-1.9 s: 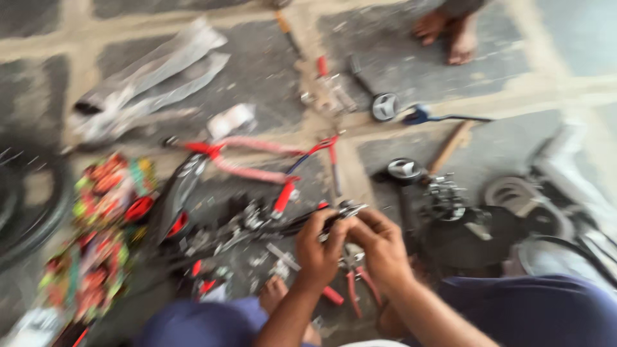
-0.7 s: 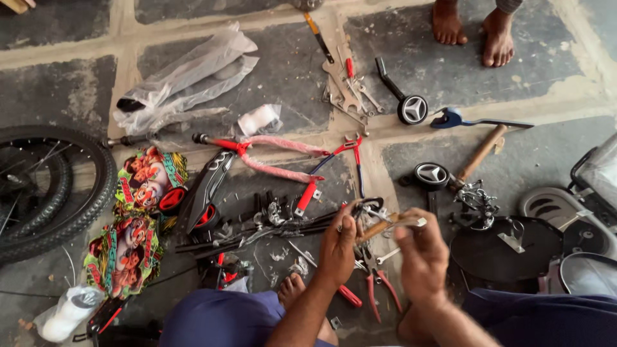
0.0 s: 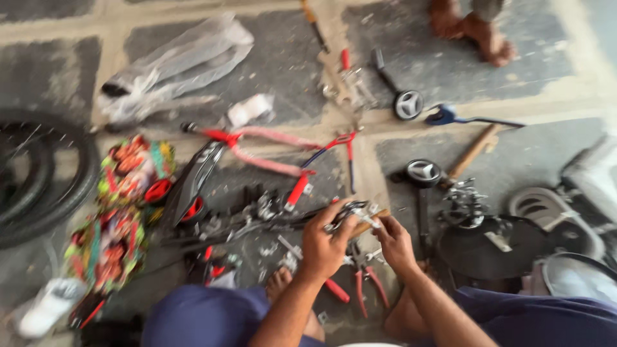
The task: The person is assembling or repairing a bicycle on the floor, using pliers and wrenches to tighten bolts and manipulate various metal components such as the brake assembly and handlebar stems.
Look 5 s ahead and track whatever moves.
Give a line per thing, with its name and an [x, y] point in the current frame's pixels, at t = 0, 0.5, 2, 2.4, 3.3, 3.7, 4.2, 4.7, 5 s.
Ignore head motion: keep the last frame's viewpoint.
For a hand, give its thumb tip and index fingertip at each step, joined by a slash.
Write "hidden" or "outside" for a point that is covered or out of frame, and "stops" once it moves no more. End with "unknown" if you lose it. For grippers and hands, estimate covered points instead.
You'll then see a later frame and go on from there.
black and silver brake caliper: [351, 214] [356, 217] [339, 193] [330, 201] [336, 202] [344, 202] [357, 201] [374, 231] [377, 218]
red-handled pliers: [362, 270] [362, 270] [362, 270] [362, 270] [385, 246] [384, 261] [395, 249] [398, 212] [407, 202]
left hand: [352, 214]/[349, 200] [349, 220]/[351, 202] [322, 188]/[352, 185] [318, 194]/[341, 193] [307, 193]/[349, 199] [318, 191]/[357, 198] [351, 200]/[370, 211] [372, 208]/[376, 238] [370, 210]/[380, 225]
right hand: [376, 225]/[374, 227] [379, 220]/[381, 203] [351, 214]/[352, 190] [368, 229]/[371, 219] [382, 256]/[379, 250] [387, 287]/[380, 269] [396, 274]/[392, 255] [384, 232]/[388, 222] [387, 220]/[389, 208]

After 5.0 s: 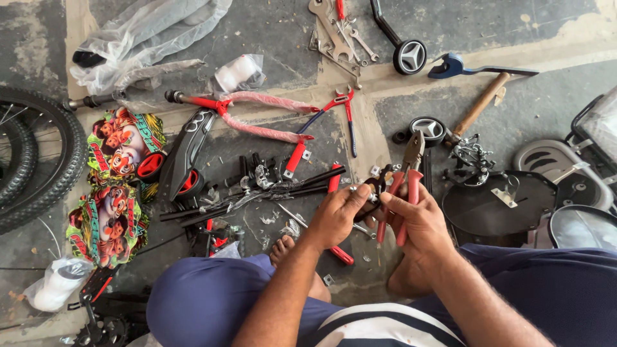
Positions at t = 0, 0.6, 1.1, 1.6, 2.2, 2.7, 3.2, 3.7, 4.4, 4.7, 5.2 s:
black and silver brake caliper: [374, 193] [364, 186] [370, 233] [349, 298] [346, 308] [353, 314] [354, 312] [352, 311] [356, 310] stops
red-handled pliers: [407, 175] [406, 208] [407, 219] [363, 281] [382, 305] [380, 309] [387, 310] [389, 311] [387, 310] [389, 308] [383, 310]
left hand: [366, 186]/[377, 200] [348, 177]/[354, 189] [381, 225]/[378, 224] [346, 272]/[347, 280] [348, 286]/[352, 301] [355, 291]/[356, 299] [355, 289]/[356, 299] [353, 287]/[353, 298] [358, 287]/[351, 301] stops
right hand: [384, 195]/[388, 181] [401, 238]/[400, 214] [402, 248]/[401, 210] [383, 317]/[372, 288] [441, 320]/[405, 295] [440, 317]/[407, 292] [437, 318]/[434, 303] [444, 318]/[435, 297] [434, 315]/[435, 300] [436, 317]/[438, 303] [435, 318]/[433, 297]

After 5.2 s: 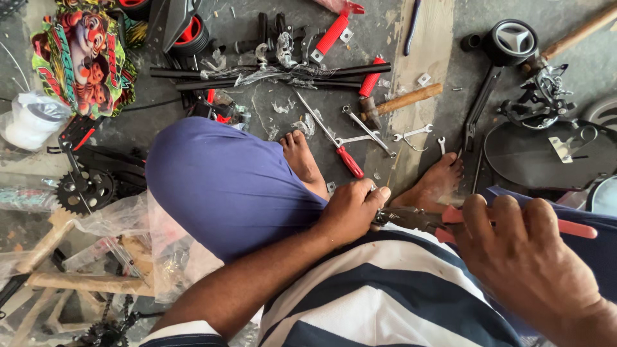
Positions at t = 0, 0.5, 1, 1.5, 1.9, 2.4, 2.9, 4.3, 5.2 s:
black and silver brake caliper: [380, 214] [381, 211] [384, 206] [386, 207] [386, 210] [388, 211] [389, 211] [382, 123] [400, 83]
red-handled pliers: [440, 223] [442, 218] [439, 216] [445, 216] [443, 216] [443, 218] [446, 215] [476, 145] [418, 142]
left hand: [387, 189]/[371, 202] [387, 187]/[371, 202] [389, 187]/[374, 201] [389, 187]/[372, 199] [392, 189]/[375, 201] [392, 189]/[376, 199] [393, 190]/[375, 200] [375, 114]/[367, 129] [387, 81]/[391, 88]
right hand: [480, 242]/[486, 220] [473, 241]/[473, 209] [478, 236]/[484, 207] [479, 233]/[486, 219] [473, 233]/[480, 207] [480, 235]/[494, 227] [477, 227]/[498, 227] [489, 172]/[495, 139] [411, 98]/[391, 97]

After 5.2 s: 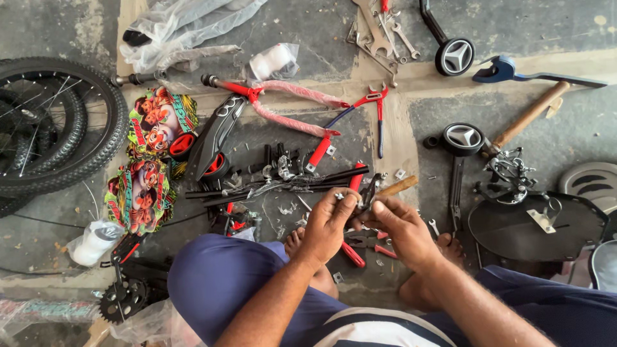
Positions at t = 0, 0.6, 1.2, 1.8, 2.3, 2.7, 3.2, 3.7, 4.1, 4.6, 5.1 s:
black and silver brake caliper: [366, 195] [368, 194] [373, 215] [363, 203] [363, 207] [369, 209] stops
left hand: [352, 198]/[358, 200] [362, 206]/[363, 201] [372, 221]/[372, 200] [364, 208]/[364, 188] [365, 210]/[363, 191] [368, 215]/[369, 194] stops
right hand: [379, 204]/[366, 203] [372, 215]/[366, 199] [386, 218]/[373, 202] [377, 211]/[373, 209] [378, 210]/[372, 203] [383, 208]/[373, 216] [384, 207]/[374, 213] [385, 205]/[374, 212] [381, 209]/[372, 212] [386, 205]/[375, 215] [387, 206]/[375, 212]

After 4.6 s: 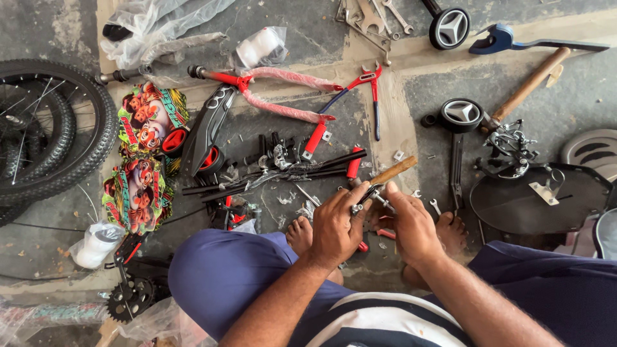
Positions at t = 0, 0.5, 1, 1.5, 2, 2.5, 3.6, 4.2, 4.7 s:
black and silver brake caliper: [368, 198] [370, 197] [367, 196] [366, 197] [365, 193] [370, 200] [377, 198] [377, 206] [382, 204]
left hand: [367, 203]/[366, 181] [367, 203]/[366, 181] [367, 202]/[366, 181] [369, 203]/[367, 182] [369, 201]/[364, 177] [365, 198]/[376, 178] [347, 188]/[346, 168] [380, 220]/[369, 189] [376, 217]/[371, 194]
right hand: [384, 192]/[373, 202] [385, 193]/[373, 200] [385, 195]/[374, 201] [384, 193]/[374, 202] [383, 201]/[381, 194] [388, 196]/[384, 191] [394, 203]/[388, 195] [395, 209]/[387, 198] [440, 171]/[435, 150]

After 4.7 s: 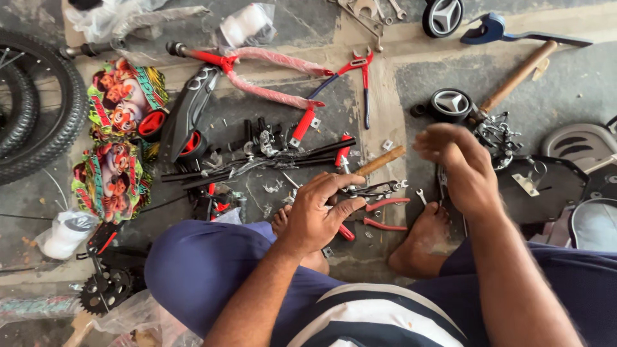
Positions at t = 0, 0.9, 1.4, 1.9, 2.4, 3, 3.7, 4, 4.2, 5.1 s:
black and silver brake caliper: [371, 191] [358, 204] [368, 206] [373, 219] [379, 213] [379, 211] [380, 219] [380, 221] [377, 228] [384, 229]
small bent silver wrench: hidden hidden [423, 148] [406, 223] [444, 224] [398, 306] [399, 277] [413, 281] [412, 264] [411, 200]
left hand: [365, 205]/[360, 181] [362, 215]/[355, 187] [368, 217]/[360, 193] [375, 236]/[369, 190] [378, 229]/[371, 200] [377, 226]/[372, 202] [383, 235]/[374, 205] [382, 238]/[376, 207] [384, 244]/[382, 210] [386, 247]/[385, 215]
right hand: [428, 158]/[424, 138] [392, 197]/[398, 193] [442, 170]/[434, 151] [421, 228]/[405, 220] [479, 239]/[475, 240] [383, 327]/[378, 304] [405, 257]/[398, 255] [405, 261]/[394, 266] [393, 230]/[403, 218] [410, 207]/[407, 189]

